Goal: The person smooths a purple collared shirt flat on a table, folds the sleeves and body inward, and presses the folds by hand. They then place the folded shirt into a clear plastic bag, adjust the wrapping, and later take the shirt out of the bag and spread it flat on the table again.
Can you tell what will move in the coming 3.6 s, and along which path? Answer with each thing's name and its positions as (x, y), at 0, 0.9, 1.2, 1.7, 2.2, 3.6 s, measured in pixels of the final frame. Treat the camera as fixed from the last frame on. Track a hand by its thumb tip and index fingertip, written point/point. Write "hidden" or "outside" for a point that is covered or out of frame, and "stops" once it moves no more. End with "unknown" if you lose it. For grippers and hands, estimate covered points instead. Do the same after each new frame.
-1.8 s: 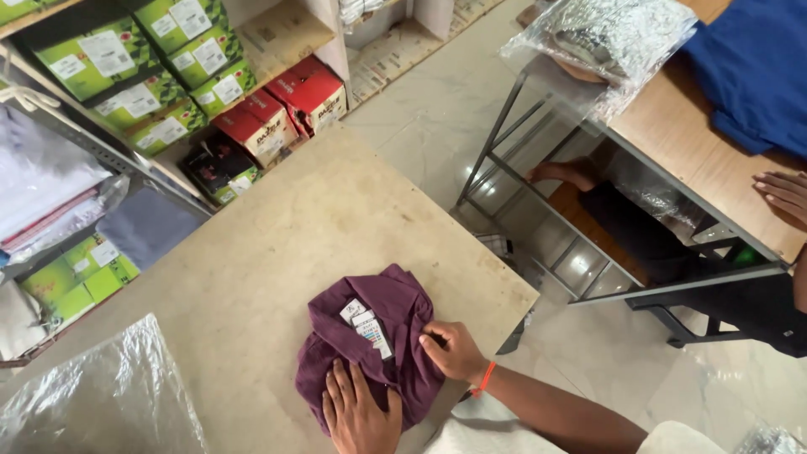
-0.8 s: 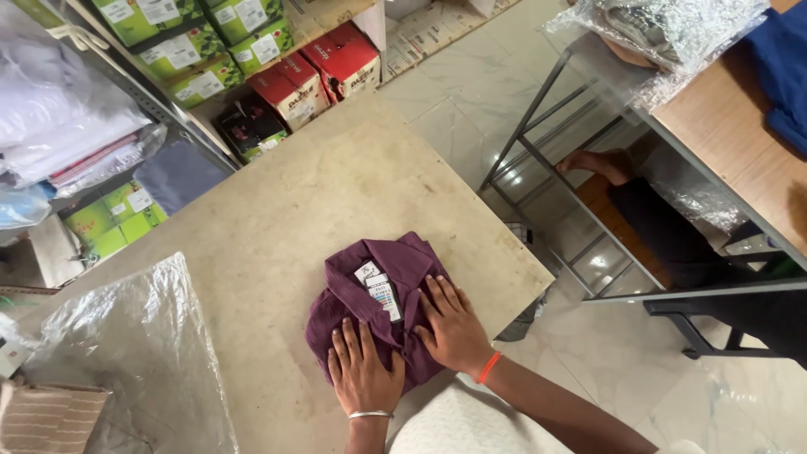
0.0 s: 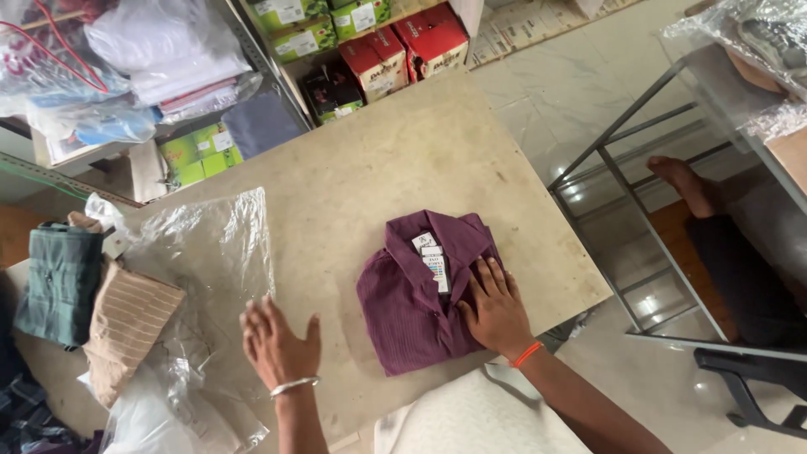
clear plastic bag: (204, 290) (218, 291) (234, 288) (328, 216) (392, 185) (433, 258)
left hand: (317, 313)/(269, 293) (302, 332)/(286, 308) (298, 342)/(293, 313) (337, 330)/(335, 291) (317, 340)/(301, 316) (385, 320)/(392, 303)
right hand: (462, 303)/(470, 272) (461, 303)/(472, 273) (460, 303)/(471, 274) (461, 306)/(470, 277) (447, 327)/(459, 267) (472, 314)/(466, 319)

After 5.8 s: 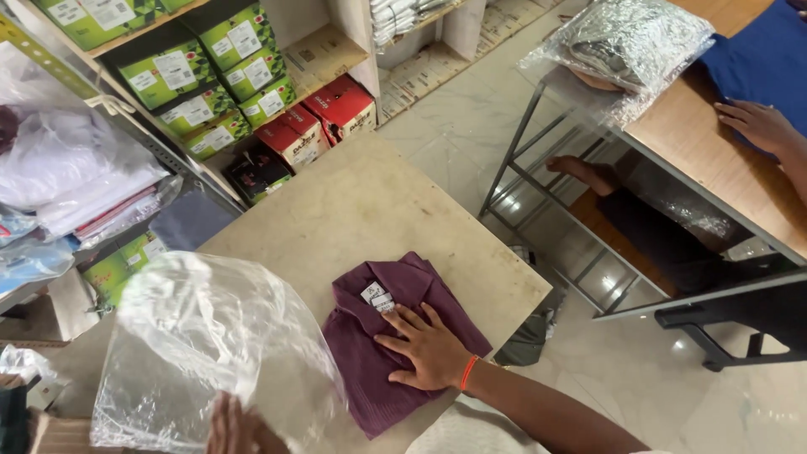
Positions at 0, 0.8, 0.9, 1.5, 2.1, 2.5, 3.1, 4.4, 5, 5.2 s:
purple collared shirt: (398, 340) (455, 316) (456, 317) (469, 319) (469, 319) (469, 319) (469, 319) (443, 315) (450, 308) (456, 308)
clear plastic bag: (214, 353) (259, 304) (268, 309) (334, 363) (327, 388) (280, 387) (297, 329) (268, 283) (273, 282) (276, 273)
left hand: (258, 411)/(251, 398) (310, 354)/(313, 335) (314, 356)/(316, 336) (383, 422)/(356, 391) (236, 429)/(246, 425) (166, 404)/(147, 408) (351, 371)/(308, 338) (349, 339)/(317, 317) (335, 347)/(318, 325) (317, 346)/(305, 325)
right hand: (390, 379)/(378, 337) (441, 337)/(449, 303) (437, 341)/(451, 302) (388, 304)/(368, 260) (381, 326)/(382, 282) (408, 283)/(403, 280) (420, 269)/(419, 250) (406, 376)/(400, 315) (419, 361)/(404, 329) (431, 341)/(423, 317)

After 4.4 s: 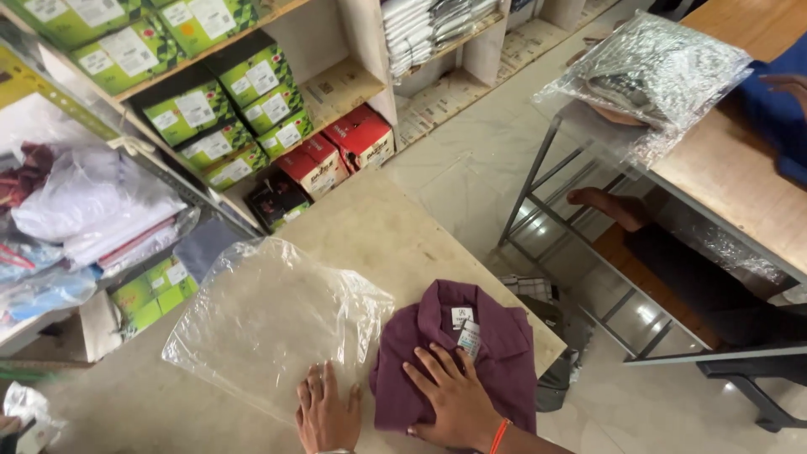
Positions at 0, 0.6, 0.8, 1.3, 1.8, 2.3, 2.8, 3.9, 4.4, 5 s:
purple collared shirt: (454, 366) (462, 358) (468, 361) (445, 368) (440, 370) (439, 384) (425, 403) (418, 411) (414, 381) (414, 364)
clear plastic bag: (275, 325) (280, 325) (283, 314) (295, 307) (284, 315) (288, 316) (287, 325) (260, 361) (259, 366) (252, 359)
left hand: (355, 386)/(324, 361) (340, 396)/(324, 371) (322, 393)/(312, 369) (337, 388)/(332, 364) (339, 390)/(334, 373) (330, 390)/(325, 371) (335, 392)/(329, 373) (330, 429)/(324, 406) (333, 444)/(322, 411) (328, 436)/(310, 411)
right hand: (412, 435)/(408, 366) (428, 419)/(411, 383) (440, 400)/(431, 372) (411, 421)/(405, 395) (457, 315)/(479, 278) (438, 351)/(438, 327) (421, 377)/(400, 362) (391, 366)/(378, 342) (396, 334)/(402, 283) (365, 416)/(347, 392)

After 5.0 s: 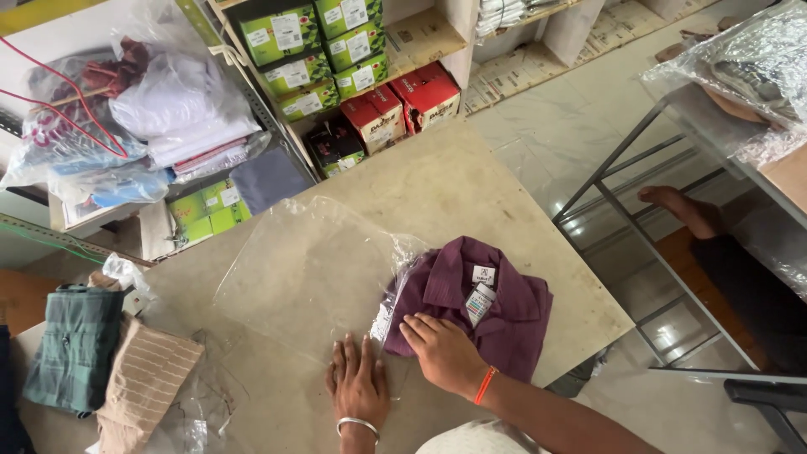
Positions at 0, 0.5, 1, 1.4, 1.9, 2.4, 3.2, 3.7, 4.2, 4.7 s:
purple collared shirt: (469, 310) (451, 310) (437, 322) (442, 327) (437, 331) (434, 324) (440, 313) (442, 316) (444, 314) (447, 327)
clear plastic bag: (315, 280) (312, 279) (291, 300) (287, 291) (291, 277) (332, 225) (375, 210) (393, 208) (410, 201) (418, 208)
left hand: (377, 362)/(362, 337) (366, 367)/(359, 342) (350, 396)/(355, 366) (392, 275)/(386, 259) (399, 242)/(393, 248) (432, 246)/(432, 246) (362, 296)/(334, 280) (367, 321)/(345, 290) (368, 305)/(364, 289) (362, 319)/(362, 302)
right hand: (419, 347)/(405, 323) (388, 342)/(382, 316) (415, 330)/(416, 305) (443, 255)/(453, 235) (427, 287)/(430, 279) (438, 256)/(436, 258) (466, 255)/(473, 243) (482, 254)/(487, 250) (487, 257)/(491, 257) (501, 288)/(494, 284)

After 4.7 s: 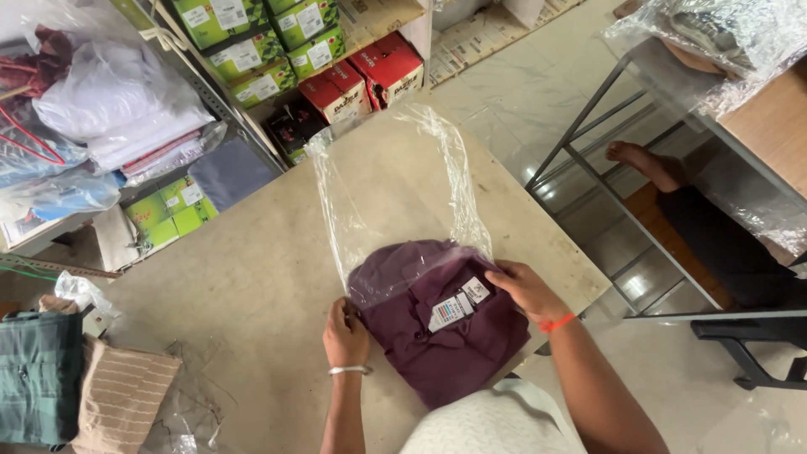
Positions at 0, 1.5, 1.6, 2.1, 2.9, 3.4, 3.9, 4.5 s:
purple collared shirt: (438, 318) (436, 324) (435, 323) (425, 316) (412, 298) (407, 288) (402, 290) (406, 301)
clear plastic bag: (397, 199) (383, 233) (379, 232) (366, 231) (351, 223) (348, 228) (337, 240) (333, 256)
left hand: (350, 319)/(348, 302) (377, 365)/(370, 353) (375, 362)/(369, 349) (365, 351)/(361, 339) (368, 355)/(360, 339) (367, 357)/(361, 339) (375, 374)/(366, 349) (386, 373)/(366, 345)
right hand: (489, 273)/(482, 269) (390, 362)/(394, 324) (386, 356)/(391, 319) (387, 382)/(379, 328) (384, 363)/(360, 325) (358, 314)/(346, 283) (358, 336)/(342, 296) (401, 362)/(385, 326)

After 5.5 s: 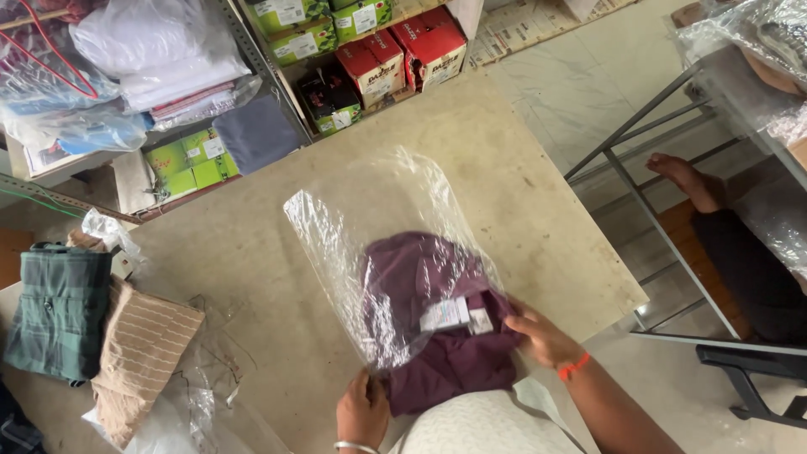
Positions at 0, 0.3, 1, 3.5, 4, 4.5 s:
purple collared shirt: (438, 322) (442, 329) (435, 324) (465, 381) (398, 300) (405, 300)
clear plastic bag: (388, 252) (404, 263) (398, 259) (366, 351) (392, 314) (438, 316)
right hand: (503, 316)/(488, 294) (504, 337)/(491, 322) (498, 323)/(493, 314) (578, 288)/(553, 289) (503, 188)/(497, 206) (525, 206)/(525, 202)

